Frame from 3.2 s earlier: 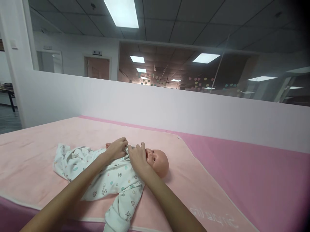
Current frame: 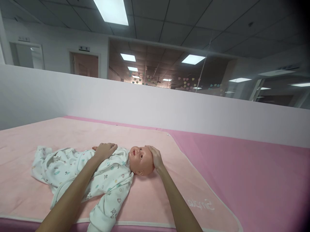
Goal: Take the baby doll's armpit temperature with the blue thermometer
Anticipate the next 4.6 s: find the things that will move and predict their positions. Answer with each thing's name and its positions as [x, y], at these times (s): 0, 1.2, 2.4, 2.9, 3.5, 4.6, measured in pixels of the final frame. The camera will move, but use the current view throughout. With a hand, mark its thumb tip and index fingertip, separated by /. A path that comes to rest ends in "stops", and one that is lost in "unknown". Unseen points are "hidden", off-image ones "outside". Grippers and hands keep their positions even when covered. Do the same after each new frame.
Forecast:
left hand: [116, 145]/[114, 152] [116, 146]/[114, 152] [116, 146]/[114, 152] [117, 145]/[115, 151] [118, 146]/[121, 145] [117, 140]/[119, 136]

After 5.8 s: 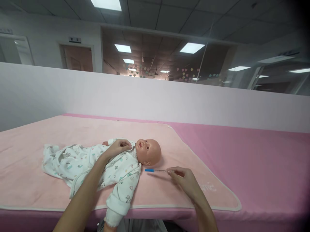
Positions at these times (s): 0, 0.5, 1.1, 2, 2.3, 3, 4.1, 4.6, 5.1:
left hand: [132, 147]/[132, 148] [129, 143]/[130, 143] [127, 145]/[128, 145] [126, 151]/[129, 148] [125, 150]/[128, 149] [126, 149]/[127, 149] [126, 152]/[129, 144] [125, 151]/[130, 143] [119, 152]/[124, 145]
right hand: [169, 169]/[166, 169] [133, 157]/[128, 157] [129, 151]/[124, 149] [128, 150]/[127, 146] [128, 150]/[127, 146] [129, 150]/[127, 149] [129, 149]/[127, 146] [128, 151]/[123, 147] [126, 153]/[120, 149]

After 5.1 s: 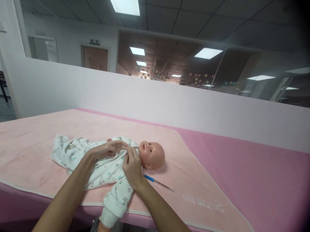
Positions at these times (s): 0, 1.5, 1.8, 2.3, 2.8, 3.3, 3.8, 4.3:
left hand: [121, 151]/[126, 146] [115, 152]/[115, 149] [114, 152]/[122, 141] [115, 151]/[122, 140] [113, 156]/[120, 143] [113, 157]/[118, 144] [113, 157]/[118, 143] [113, 156]/[117, 145]
right hand: [128, 154]/[122, 149] [117, 153]/[114, 153] [117, 153]/[114, 152] [117, 154]/[114, 153] [117, 154]/[115, 154] [117, 153]/[117, 153] [118, 153]/[118, 156] [121, 151]/[118, 152]

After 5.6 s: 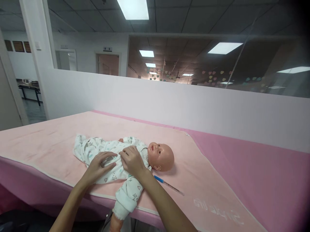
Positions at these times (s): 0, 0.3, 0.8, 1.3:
right hand: [123, 156]/[120, 158] [114, 159]/[117, 158] [119, 157]/[119, 156] [119, 156]/[119, 156]

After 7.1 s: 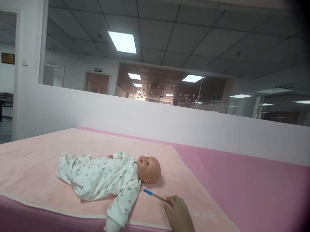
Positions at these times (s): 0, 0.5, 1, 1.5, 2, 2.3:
blue-capped thermometer: [157, 197] [169, 163] [154, 135] [154, 135] [157, 180] [157, 200]
left hand: [157, 171]/[157, 168] [133, 158]/[131, 163] [130, 165]/[130, 167] [129, 167]/[128, 167] [129, 165]/[129, 164] [130, 164]/[130, 163]
right hand: [168, 200]/[165, 201] [176, 149]/[183, 159] [161, 136]/[167, 139] [162, 131]/[170, 135] [166, 168]/[171, 185] [167, 190]/[170, 203]

